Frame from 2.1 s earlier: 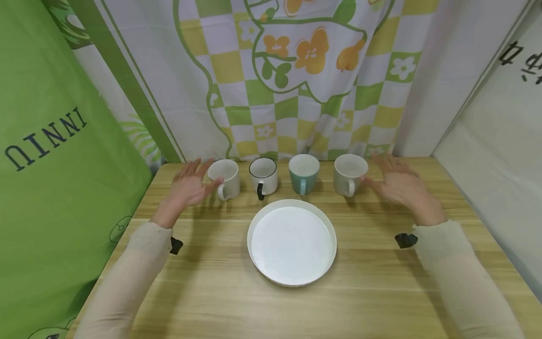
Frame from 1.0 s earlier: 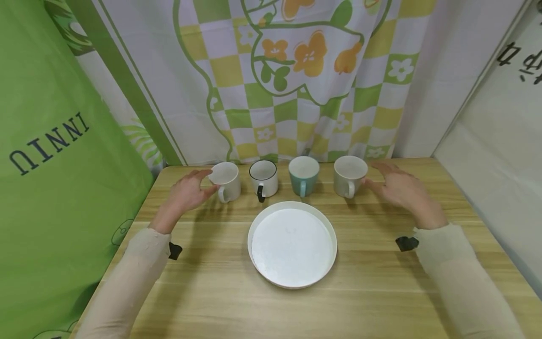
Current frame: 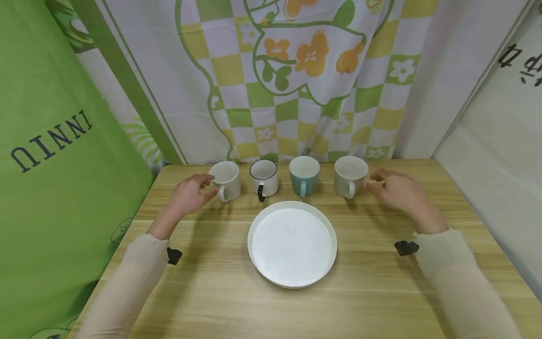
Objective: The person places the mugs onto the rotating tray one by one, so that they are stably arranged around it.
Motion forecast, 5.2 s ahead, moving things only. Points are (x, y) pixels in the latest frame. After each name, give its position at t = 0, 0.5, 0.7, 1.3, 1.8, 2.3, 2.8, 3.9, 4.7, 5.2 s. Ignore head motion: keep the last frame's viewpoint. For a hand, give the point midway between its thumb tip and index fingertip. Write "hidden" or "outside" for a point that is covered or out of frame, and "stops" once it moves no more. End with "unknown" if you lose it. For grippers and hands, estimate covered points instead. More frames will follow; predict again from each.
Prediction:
left hand: (221, 184) (223, 189) (224, 192) (230, 197) (237, 205) (242, 212) (245, 217) (255, 226) stops
right hand: (368, 180) (366, 182) (366, 184) (366, 186) (365, 187) (363, 189) (363, 189) (360, 189) stops

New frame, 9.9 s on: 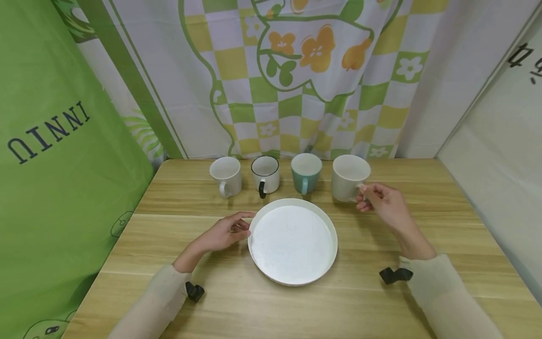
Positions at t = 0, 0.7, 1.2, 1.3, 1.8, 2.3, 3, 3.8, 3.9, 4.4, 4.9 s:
large white mug: (350, 179) (344, 180) (337, 183) (335, 184) (325, 188) (314, 193) (295, 203) (277, 207) (276, 208) stops
right hand: (361, 189) (357, 193) (351, 197) (349, 198) (342, 203) (331, 209) (314, 217) (296, 220) stops

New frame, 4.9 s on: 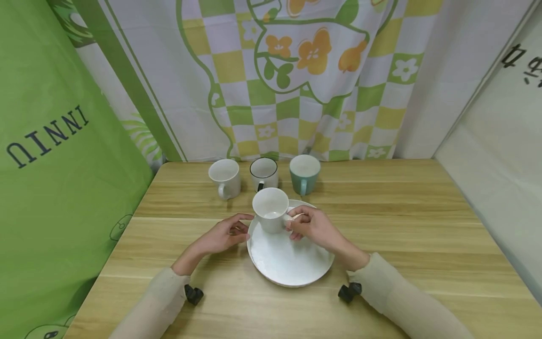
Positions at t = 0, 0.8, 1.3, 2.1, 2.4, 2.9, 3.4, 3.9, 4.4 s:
right hand: (291, 221) (296, 209) (301, 203) (313, 199) (303, 206) (297, 206) (298, 202) (300, 199) (307, 195)

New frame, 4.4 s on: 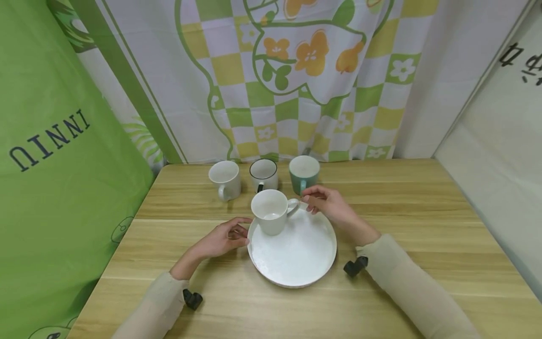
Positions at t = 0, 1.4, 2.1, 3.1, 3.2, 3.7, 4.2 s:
right hand: (306, 195) (309, 190) (322, 187) stops

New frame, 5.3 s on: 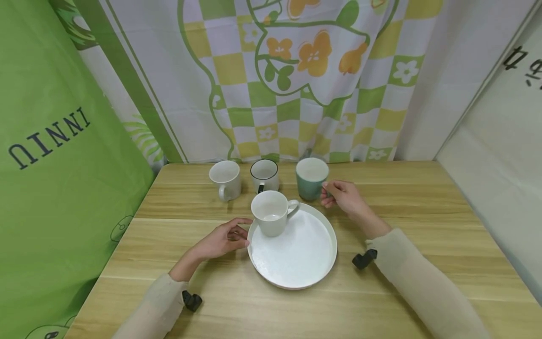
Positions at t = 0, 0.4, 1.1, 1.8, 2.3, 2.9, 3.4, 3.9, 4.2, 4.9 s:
teal mug: (312, 179) (315, 181) (318, 184) (320, 190) (319, 199) (315, 209) (311, 213) (307, 211) stops
right hand: (326, 188) (329, 190) (334, 195) (338, 202) (340, 212) (339, 222) (334, 225) (330, 224) (329, 222) (330, 215)

